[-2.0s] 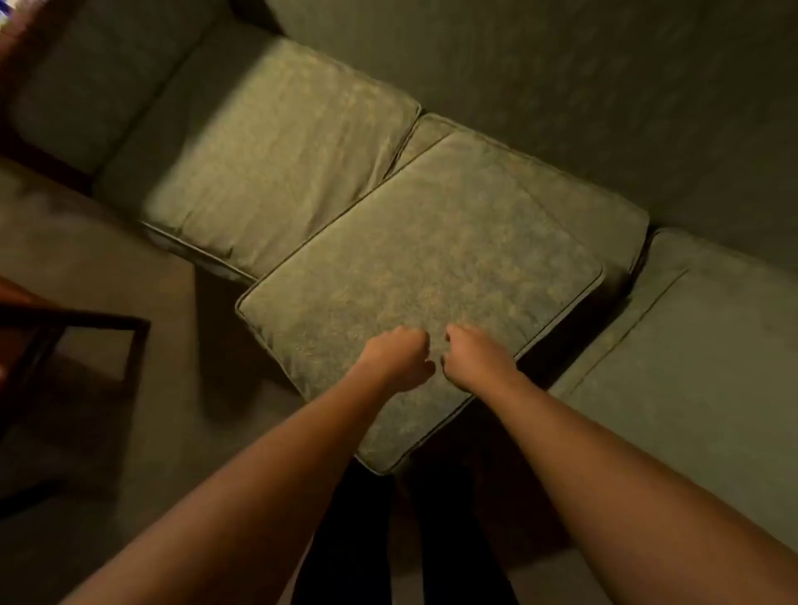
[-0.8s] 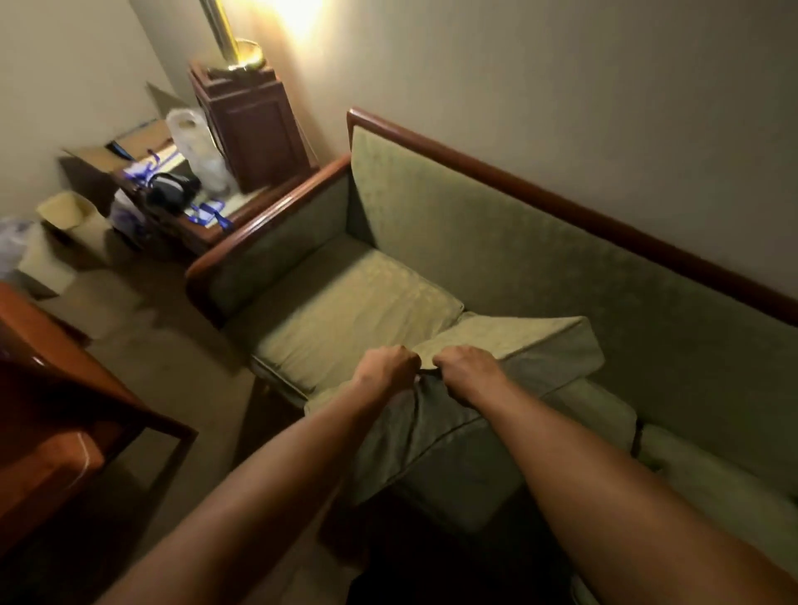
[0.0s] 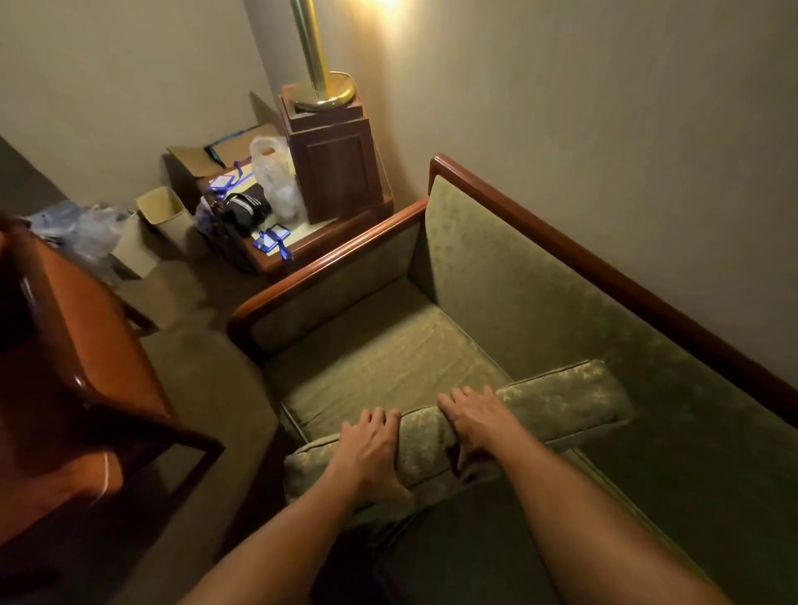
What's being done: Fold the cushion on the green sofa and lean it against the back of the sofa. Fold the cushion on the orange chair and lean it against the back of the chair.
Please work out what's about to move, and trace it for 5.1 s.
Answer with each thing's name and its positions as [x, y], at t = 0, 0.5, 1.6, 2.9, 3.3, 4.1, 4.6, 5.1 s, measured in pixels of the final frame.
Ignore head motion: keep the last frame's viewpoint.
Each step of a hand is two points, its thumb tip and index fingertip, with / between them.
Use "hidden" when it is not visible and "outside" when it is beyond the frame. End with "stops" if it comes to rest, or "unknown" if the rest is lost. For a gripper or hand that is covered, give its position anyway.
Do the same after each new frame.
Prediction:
green patterned back cushion: [455, 449] [472, 401] [486, 290] [481, 289] [371, 332] [371, 332] [371, 332] hidden
left hand: [416, 505]/[399, 416] [413, 375]/[427, 322] [465, 247]/[497, 208] [462, 231]/[467, 220] [328, 301]/[323, 286] outside outside outside
right hand: [457, 465]/[443, 398] [454, 379]/[468, 346] [498, 278]/[528, 233] [525, 275]/[544, 266] [351, 304]/[366, 292] outside outside outside

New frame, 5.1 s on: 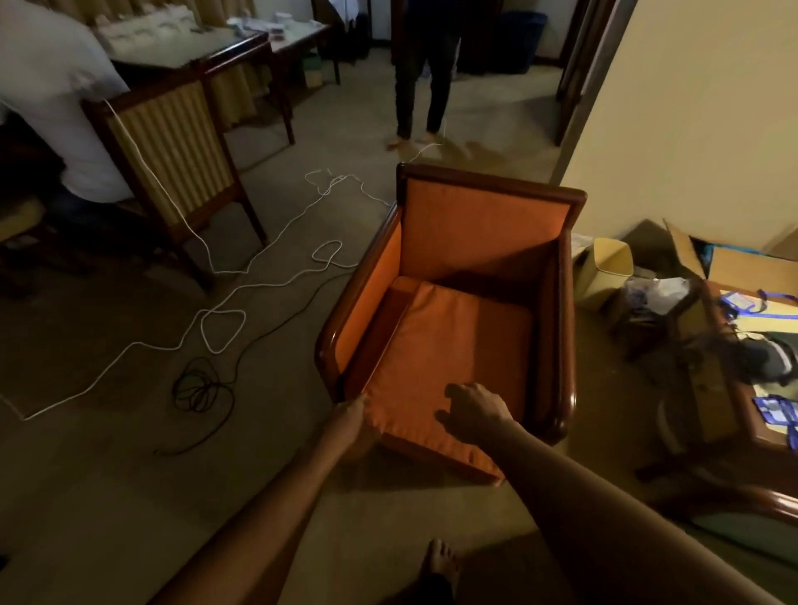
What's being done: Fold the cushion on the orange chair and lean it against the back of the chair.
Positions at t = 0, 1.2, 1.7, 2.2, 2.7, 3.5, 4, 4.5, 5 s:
orange cushion: [449, 374] [459, 371] [453, 318] [471, 253] [465, 248] [478, 217] [479, 218] [477, 216] [484, 216]
left hand: [375, 420]/[368, 397] [392, 334]/[380, 343] [429, 261]/[413, 290] [485, 231]/[459, 227] [449, 236]/[444, 212] [479, 204]/[471, 180] [462, 197]/[451, 179] [469, 209]/[475, 186] [498, 192]/[513, 198]
right hand: [435, 407]/[444, 392] [395, 329]/[393, 319] [435, 254]/[438, 260] [491, 235]/[497, 237] [475, 242]/[481, 211] [475, 207]/[488, 179] [501, 215]/[524, 189] [492, 211]/[498, 187] [529, 202]/[536, 205]

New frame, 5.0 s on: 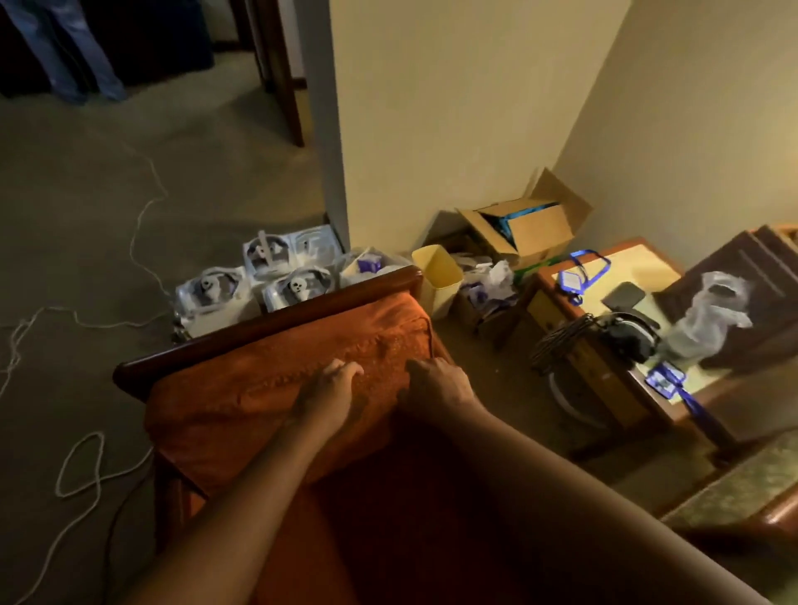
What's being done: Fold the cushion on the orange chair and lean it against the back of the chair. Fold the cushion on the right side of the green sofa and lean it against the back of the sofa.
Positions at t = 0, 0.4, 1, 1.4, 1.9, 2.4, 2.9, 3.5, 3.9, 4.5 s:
left hand: [336, 377]/[361, 364] [727, 558]/[710, 517] unknown
right hand: [399, 383]/[404, 370] [759, 585]/[757, 566] unknown

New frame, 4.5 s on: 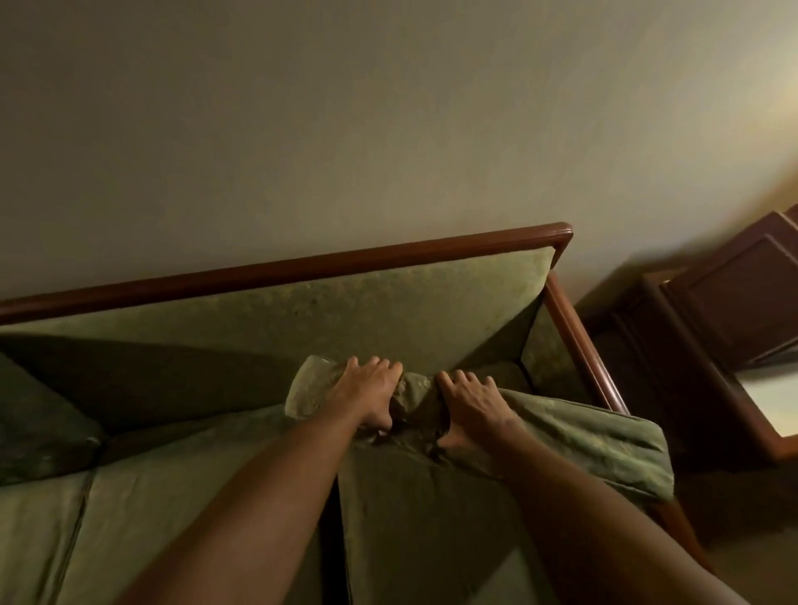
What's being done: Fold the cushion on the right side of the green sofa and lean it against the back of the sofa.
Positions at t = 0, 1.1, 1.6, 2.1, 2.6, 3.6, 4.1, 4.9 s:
green patterned back cushion: [474, 430] [244, 381] [240, 387] [235, 374] [212, 353] stops
left hand: [389, 425]/[397, 371] [52, 359]/[45, 310] [79, 358]/[83, 305] [39, 347]/[33, 332] [82, 602]/[73, 584] outside [181, 573]/[161, 558] [363, 495]/[351, 501]
right hand: [430, 444]/[436, 371] [118, 351]/[104, 297] [142, 365]/[162, 298] [193, 357]/[214, 303] [214, 571]/[236, 538] outside/[250, 584] [276, 598]/[306, 553] [449, 518]/[487, 490]

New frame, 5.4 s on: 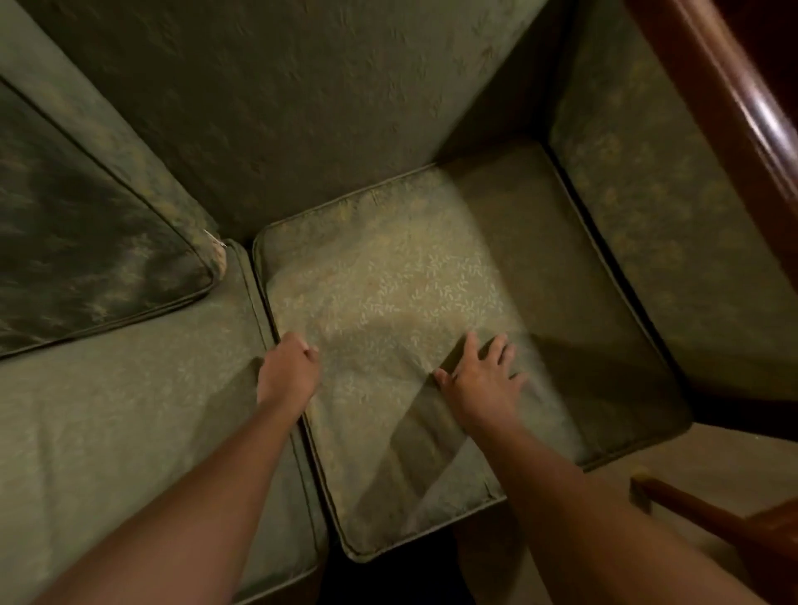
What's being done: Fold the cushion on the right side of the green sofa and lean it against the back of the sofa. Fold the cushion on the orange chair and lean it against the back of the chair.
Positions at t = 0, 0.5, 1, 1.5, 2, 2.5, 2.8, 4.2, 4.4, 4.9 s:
left hand: [311, 343]/[304, 353] [628, 381]/[593, 311] unknown
right hand: [438, 365]/[475, 328] [715, 466]/[776, 386] unknown

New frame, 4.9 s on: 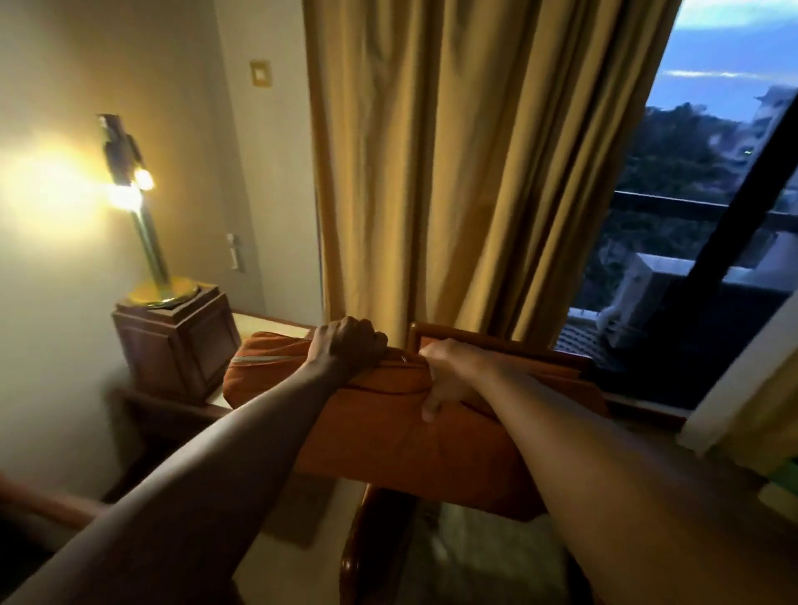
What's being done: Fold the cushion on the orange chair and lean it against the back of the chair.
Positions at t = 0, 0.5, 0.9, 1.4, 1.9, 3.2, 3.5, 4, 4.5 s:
orange cushion with white zipper: [411, 424] outside outside outside outside outside outside outside outside
left hand: [380, 332]/[365, 345] outside outside outside outside outside outside outside outside
right hand: [420, 422]/[414, 383] outside outside outside outside outside outside outside outside

